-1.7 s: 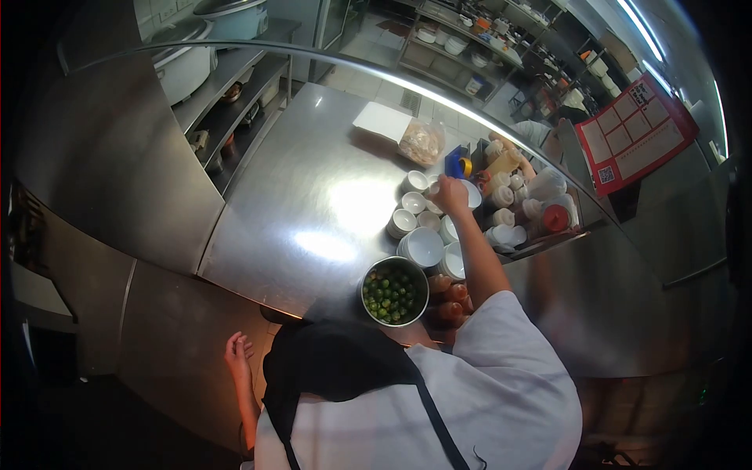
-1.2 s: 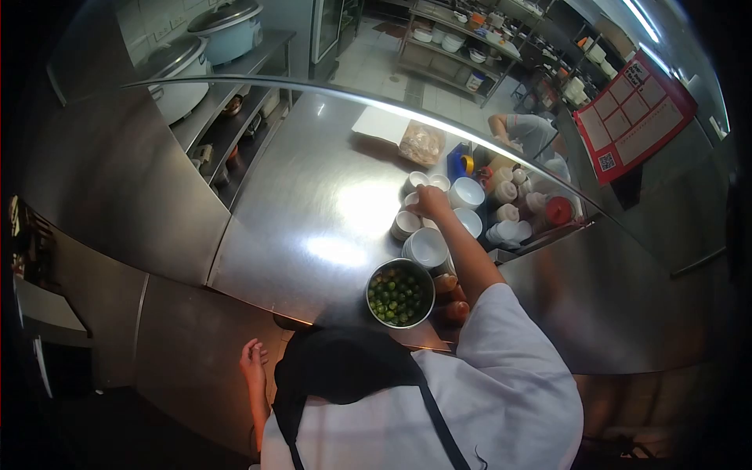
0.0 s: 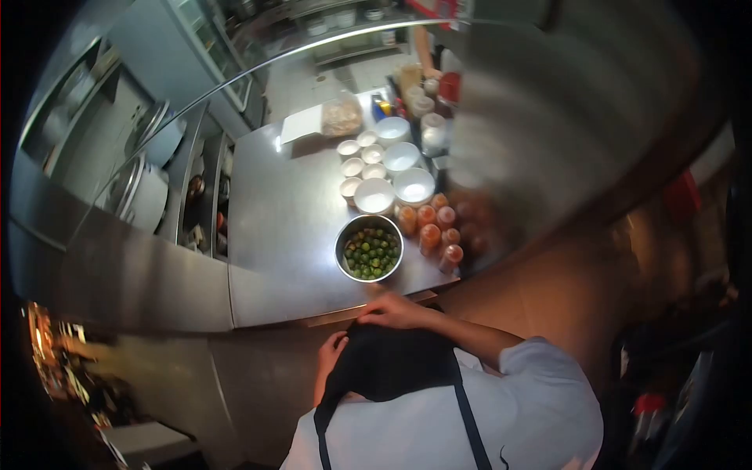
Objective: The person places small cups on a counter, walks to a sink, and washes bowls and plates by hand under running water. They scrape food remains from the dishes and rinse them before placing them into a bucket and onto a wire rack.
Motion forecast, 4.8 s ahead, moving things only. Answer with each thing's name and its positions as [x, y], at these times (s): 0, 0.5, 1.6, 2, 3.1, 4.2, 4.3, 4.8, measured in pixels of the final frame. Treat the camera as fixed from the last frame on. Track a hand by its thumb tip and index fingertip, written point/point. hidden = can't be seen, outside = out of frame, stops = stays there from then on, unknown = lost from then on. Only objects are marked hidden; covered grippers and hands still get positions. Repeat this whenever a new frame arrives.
left hand: [345, 337]/[344, 332] [406, 371]/[401, 367] [620, 369]/[616, 366] [682, 400]/[679, 400] unknown
right hand: [365, 323]/[361, 320] [483, 405]/[487, 402] [554, 454]/[551, 455] [569, 446]/[563, 445] outside unknown

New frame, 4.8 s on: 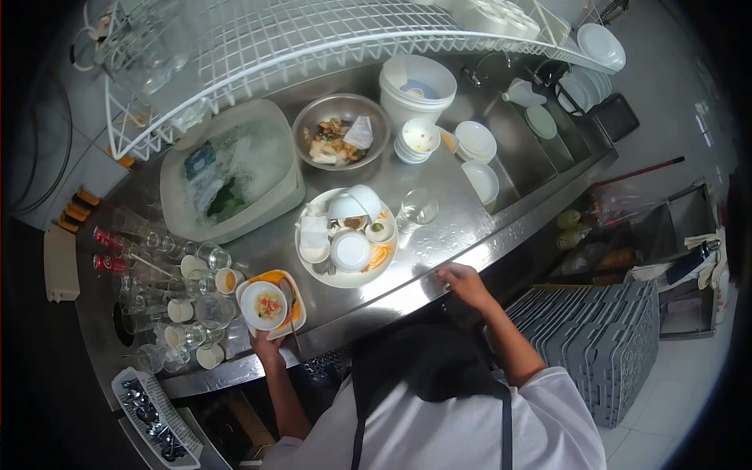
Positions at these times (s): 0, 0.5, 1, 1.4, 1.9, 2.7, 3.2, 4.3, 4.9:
stack of small white bowls: [417, 140] [417, 140] [417, 140] [417, 140] [417, 140] [413, 142] [437, 144] [480, 135] [491, 139]
nested pair of small white bowls: [264, 305] [327, 320] [485, 230] [462, 201] [448, 202] stops
long metal spoon: [290, 315] [346, 326] [492, 239] [479, 212] [467, 213] stops
square white dish with orange sauce: [275, 301] [339, 308] [491, 222] [468, 200] [456, 200] stops
left hand: [264, 325]/[256, 317] [333, 347]/[312, 337] [487, 254]/[470, 251] [461, 224]/[446, 221] [454, 224]/[436, 228] [447, 137]/[426, 138] [434, 128]/[444, 124] [475, 128]/[481, 119] [478, 130]/[486, 125]
right hand: [442, 274]/[438, 272] [480, 214]/[475, 214] [515, 203]/[496, 203] [487, 185]/[476, 185] [445, 147]/[441, 147] [424, 140]/[416, 136] [473, 122]/[460, 123] [497, 116]/[492, 110] [515, 129]/[510, 117]

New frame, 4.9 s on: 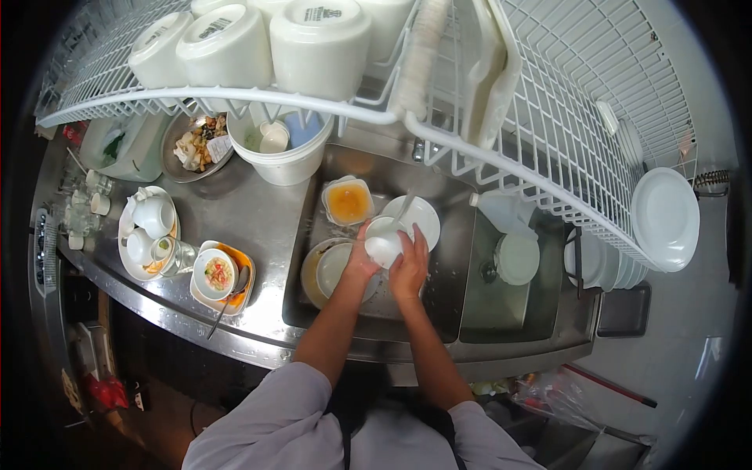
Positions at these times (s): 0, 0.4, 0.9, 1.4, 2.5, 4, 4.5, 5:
stack of small white bowls: [384, 241] [379, 243] [379, 251] [381, 254] [383, 251] [243, 190] stops
nested pair of small white bowls: [215, 274] [215, 274] [215, 274] [215, 274] [215, 274] [218, 274] [217, 270] [157, 178]
left hand: [367, 219]/[387, 219] [360, 223]/[384, 225] [366, 232]/[383, 232] [366, 232]/[386, 231] [371, 236]/[358, 224] [203, 283]/[203, 278] [201, 279]/[198, 270] [149, 195]/[148, 178]
right hand: [404, 254]/[404, 232] [397, 256]/[396, 235] [391, 256]/[392, 237] [398, 269]/[398, 251] [394, 246]/[392, 239] [232, 268]/[238, 264] [225, 256]/[232, 254] [268, 237]/[270, 239]

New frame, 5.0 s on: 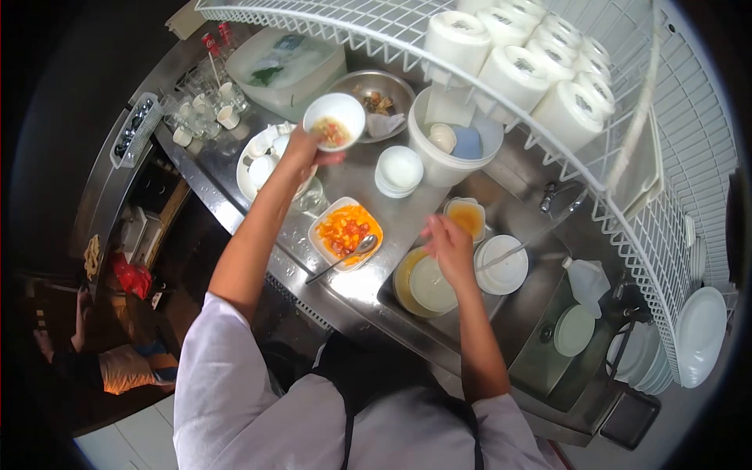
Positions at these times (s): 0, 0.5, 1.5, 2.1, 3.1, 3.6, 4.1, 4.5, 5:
nested pair of small white bowls: [334, 122] [347, 78] [482, 263] [480, 278] [481, 288] [486, 277] [492, 274] [473, 253] [366, 159]
left hand: [325, 133]/[324, 118] [334, 86]/[334, 60] [475, 246]/[492, 249] [475, 253]/[494, 261] [481, 265]/[488, 270] [491, 262]/[489, 253] [481, 253]/[497, 256] [456, 223]/[480, 233] [344, 152]/[339, 148]
right hand: [432, 220]/[426, 223] [470, 291]/[467, 289] [501, 265]/[508, 253] [476, 301]/[487, 282] [475, 312]/[491, 293] [478, 308]/[497, 288] [490, 302]/[502, 281] [487, 250]/[494, 239] [401, 177]/[397, 176]

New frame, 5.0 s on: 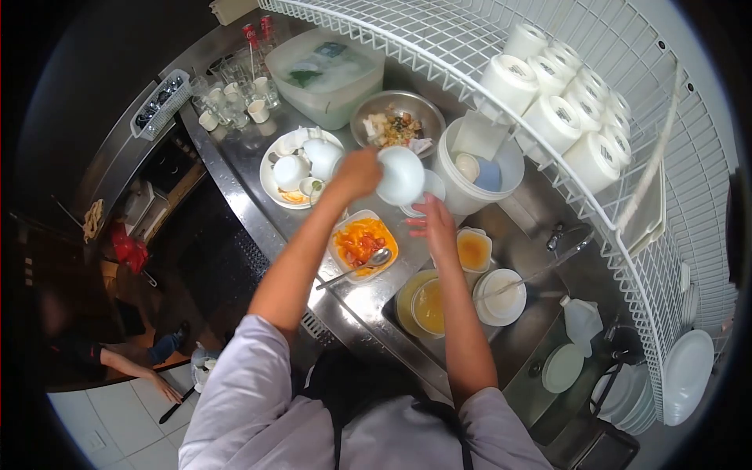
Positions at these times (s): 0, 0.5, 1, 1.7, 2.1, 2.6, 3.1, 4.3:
nested pair of small white bowls: [398, 176] [377, 180] stops
long metal spoon: [356, 268] [355, 269] [381, 270] [500, 281] [499, 277] [478, 271] [446, 262] hidden
left hand: [378, 166]/[373, 161] [366, 173]/[362, 173] [377, 163]/[368, 167] [508, 287]/[509, 289] [505, 282]/[507, 288] [501, 290]/[493, 289] [412, 275]/[412, 272] [341, 249]/[343, 242]
right hand: [429, 198]/[423, 197] [363, 276]/[361, 272] [393, 282]/[382, 269] [502, 302]/[498, 304] [501, 300]/[492, 304] [504, 266]/[501, 261] [480, 276]/[474, 276] [384, 249]/[391, 236]

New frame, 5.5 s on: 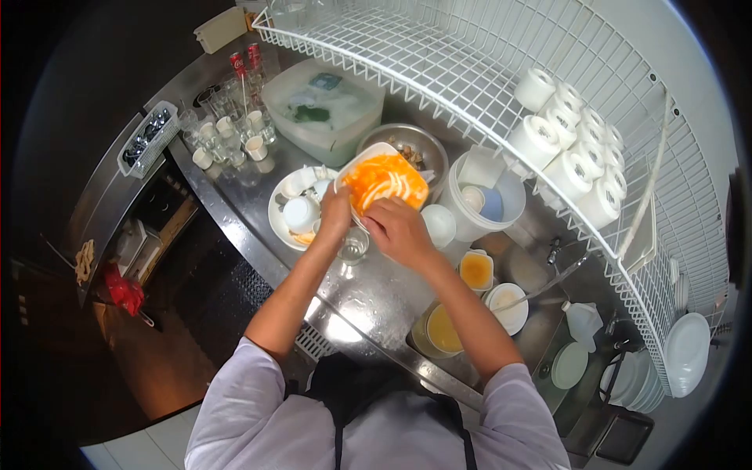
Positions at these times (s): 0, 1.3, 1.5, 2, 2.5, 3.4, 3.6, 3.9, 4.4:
square white dish with orange sauce: [383, 186] [485, 313] [491, 314] [482, 306] [488, 292] [499, 271] [499, 271] [499, 271] hidden
square white dish with yellow smear: hidden hidden hidden hidden [462, 316] [488, 305] [494, 294] [488, 274] [488, 274]
square white dish with brown scraps: hidden hidden hidden hidden hidden [465, 318] [459, 313] [460, 313] [464, 301]
left hand: [346, 187]/[350, 181] [468, 289]/[462, 288] [475, 294]/[466, 293] [458, 290]/[448, 288] [443, 298]/[430, 298] [460, 291]/[452, 293] [447, 293]/[441, 295] [449, 292]/[447, 295] [450, 312]/[447, 302]
right hand: [369, 222]/[372, 220] [501, 321]/[505, 321] [501, 318]/[504, 323] [489, 313]/[490, 321] [484, 306]/[480, 305] [497, 313]/[499, 316] [495, 308]/[495, 307] [488, 302]/[485, 301] [480, 311]/[477, 302]

